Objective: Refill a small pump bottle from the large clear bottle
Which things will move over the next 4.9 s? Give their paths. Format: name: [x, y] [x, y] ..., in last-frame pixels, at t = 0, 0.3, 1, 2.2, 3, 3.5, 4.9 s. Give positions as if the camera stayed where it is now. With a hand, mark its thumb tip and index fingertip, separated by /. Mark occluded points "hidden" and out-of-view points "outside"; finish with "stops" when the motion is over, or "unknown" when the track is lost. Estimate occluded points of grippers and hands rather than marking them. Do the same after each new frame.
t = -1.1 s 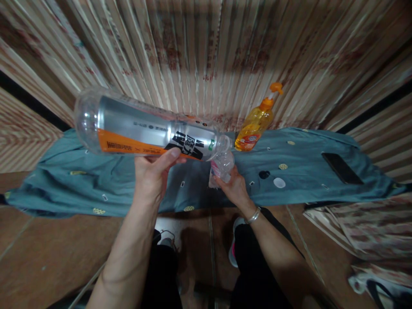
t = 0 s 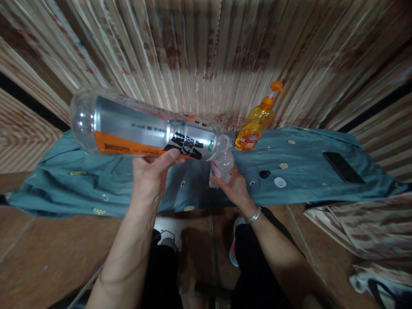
large clear bottle with silver and orange label: [151, 132] [151, 132] [149, 131] [147, 130] [146, 128] [146, 127] [146, 123]
left hand: [182, 151]/[167, 150] [182, 152]/[166, 148] [181, 150]/[160, 139] [182, 150]/[166, 147] [179, 149]/[164, 146] [182, 148]/[166, 142] [182, 146]/[167, 139]

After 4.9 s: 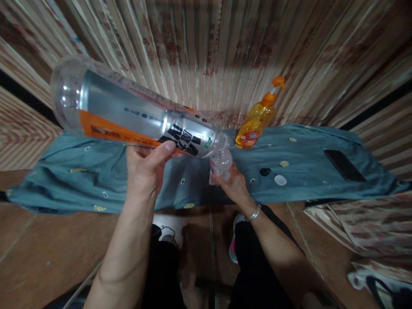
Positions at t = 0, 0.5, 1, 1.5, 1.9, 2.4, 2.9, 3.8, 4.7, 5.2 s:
large clear bottle with silver and orange label: [143, 118] [142, 117] [142, 115] [141, 113] [141, 113] [143, 116] [143, 114] [142, 107] [143, 104] [142, 102]
left hand: [181, 142]/[165, 135] [182, 142]/[168, 136] [180, 142]/[167, 136] [182, 141]/[167, 133] [180, 143]/[167, 133] [181, 143]/[167, 135] [187, 145]/[168, 134] [189, 144]/[163, 119] [190, 144]/[166, 123] [191, 142]/[167, 121]

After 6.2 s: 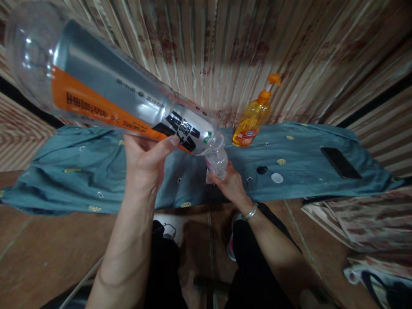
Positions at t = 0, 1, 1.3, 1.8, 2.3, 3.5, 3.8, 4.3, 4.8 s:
large clear bottle with silver and orange label: [129, 94] [130, 92] [129, 91] [131, 88] [133, 84] hidden hidden [141, 73] [141, 78]
left hand: [185, 141]/[153, 100] [188, 142]/[156, 102] [190, 142]/[153, 96] [187, 141]/[160, 114] [189, 141]/[159, 110] unknown

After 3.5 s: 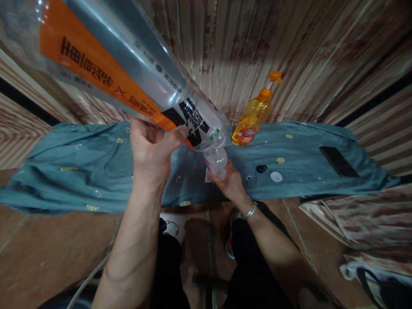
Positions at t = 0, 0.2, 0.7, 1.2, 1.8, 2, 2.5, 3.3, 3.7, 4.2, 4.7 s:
large clear bottle with silver and orange label: hidden hidden [138, 63] [138, 68] [138, 120] [149, 129] [164, 146] [160, 150] [156, 147] stops

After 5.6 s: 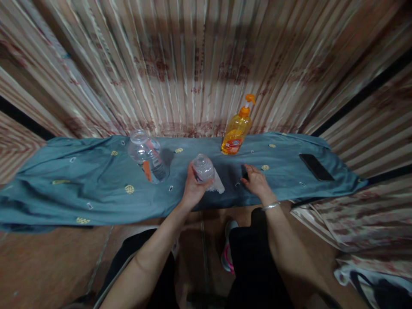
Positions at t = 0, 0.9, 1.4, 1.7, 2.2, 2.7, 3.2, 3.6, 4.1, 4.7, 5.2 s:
black bottle cap: [245, 175] [215, 150] [208, 156] [203, 160] stops
right hand: [242, 178]/[243, 166] [214, 157]/[207, 148] unknown

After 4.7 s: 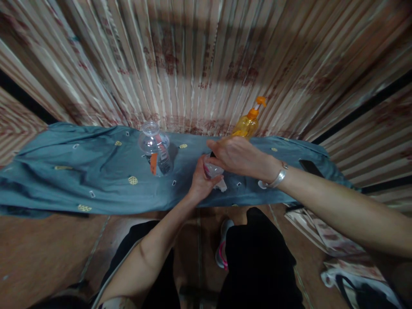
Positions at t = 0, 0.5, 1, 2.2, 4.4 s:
small clear bottle with pink label: [212, 168] [213, 167] [213, 167] [200, 161] [207, 166]
black bottle cap: [213, 154] [215, 156] [215, 155] [196, 143] [210, 151]
white tissue: [221, 185] [221, 185] [221, 185] [213, 176] [218, 158]
left hand: [224, 176]/[210, 158] [224, 176]/[210, 157] [223, 176]/[210, 157] [209, 166]/[195, 151] [210, 172]/[204, 157]
right hand: [210, 159]/[211, 150] [214, 161]/[206, 149] [210, 160]/[210, 148] [214, 179]/[217, 166] [217, 171]/[217, 155]

